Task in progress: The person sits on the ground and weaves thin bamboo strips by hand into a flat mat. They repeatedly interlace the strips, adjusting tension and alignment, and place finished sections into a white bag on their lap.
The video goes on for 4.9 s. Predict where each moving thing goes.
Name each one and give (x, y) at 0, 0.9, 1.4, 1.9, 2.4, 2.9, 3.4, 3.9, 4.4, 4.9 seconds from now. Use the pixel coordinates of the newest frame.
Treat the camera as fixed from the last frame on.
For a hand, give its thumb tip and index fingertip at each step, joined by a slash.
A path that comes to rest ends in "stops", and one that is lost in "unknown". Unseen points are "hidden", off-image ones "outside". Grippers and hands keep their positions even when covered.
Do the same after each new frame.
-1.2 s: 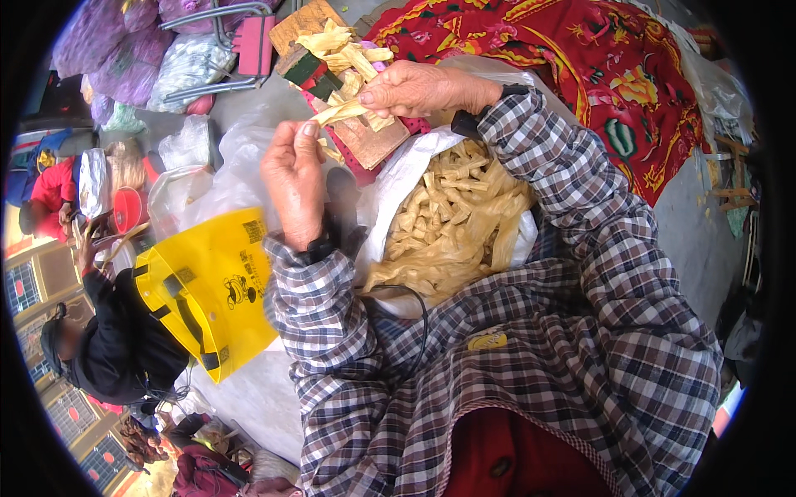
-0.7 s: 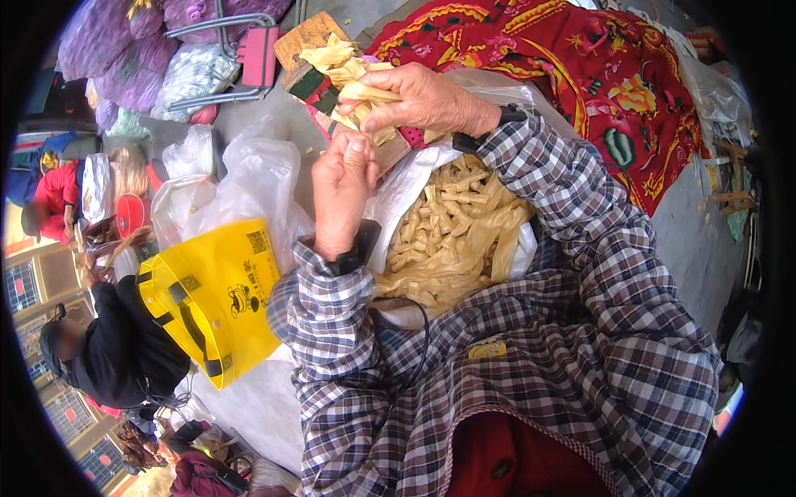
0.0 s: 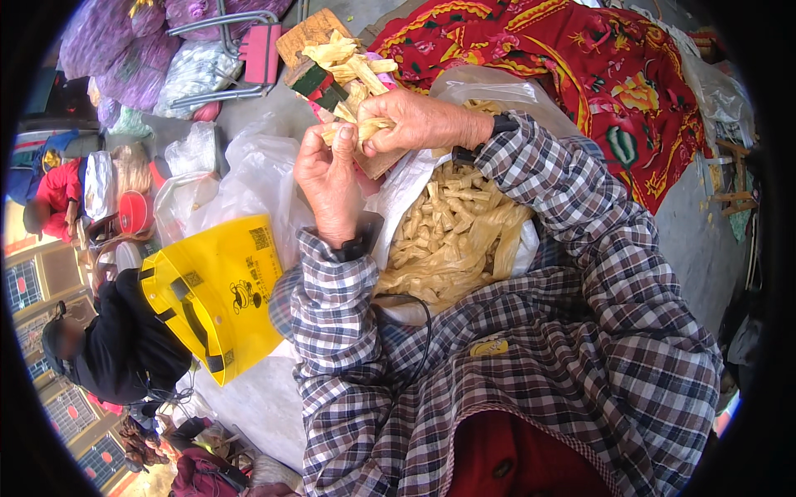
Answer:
pale yellow strip: hidden hidden hidden hidden (352, 120) (376, 113) (378, 126) (347, 110) (368, 118) (340, 109)
left hand: (346, 129)/(348, 127) (364, 133)/(355, 125) (362, 146)/(351, 137) (361, 143)/(344, 129) (365, 130)/(371, 149) (382, 130)/(371, 123) (376, 151)/(364, 153) (342, 122)/(337, 124) (392, 132)/(356, 126) (290, 128)/(295, 144)
right hand: (369, 146)/(370, 141) (376, 130)/(368, 122) (370, 145)/(379, 137) (366, 137)/(376, 145) (351, 117)/(353, 131) (361, 82)/(366, 90) (358, 99)/(369, 108) (363, 96)/(373, 89) (378, 112)/(389, 110) (386, 100)/(405, 112)

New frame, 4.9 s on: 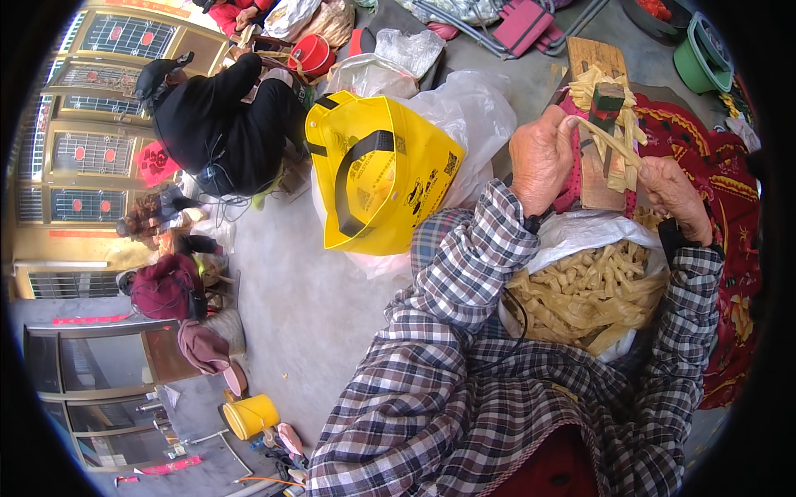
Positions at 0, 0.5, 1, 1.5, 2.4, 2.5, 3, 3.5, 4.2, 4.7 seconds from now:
pale yellow strip: (609, 140) (622, 161) (620, 165) (609, 167) hidden hidden hidden hidden hidden hidden
pale yellow strip: hidden hidden hidden hidden (631, 166) (626, 165) (615, 178) (596, 143) (606, 157) (598, 158)
left hand: (570, 117)/(561, 130) (610, 166)/(609, 157) (609, 155)/(608, 158) (601, 176)/(599, 148) (620, 179)/(615, 189) (618, 174)/(614, 166) (610, 189)/(604, 181) (588, 142)/(583, 138) (608, 146)/(614, 169) (586, 146)/(593, 144)
right hand: (639, 165)/(640, 183) (618, 180)/(611, 154) (620, 171)/(629, 156) (612, 180)/(614, 176) (641, 132)/(628, 141) (636, 136)/(626, 141) (615, 143)/(618, 164) (615, 143)/(616, 151) (606, 164)/(602, 151) (606, 163)/(604, 159)

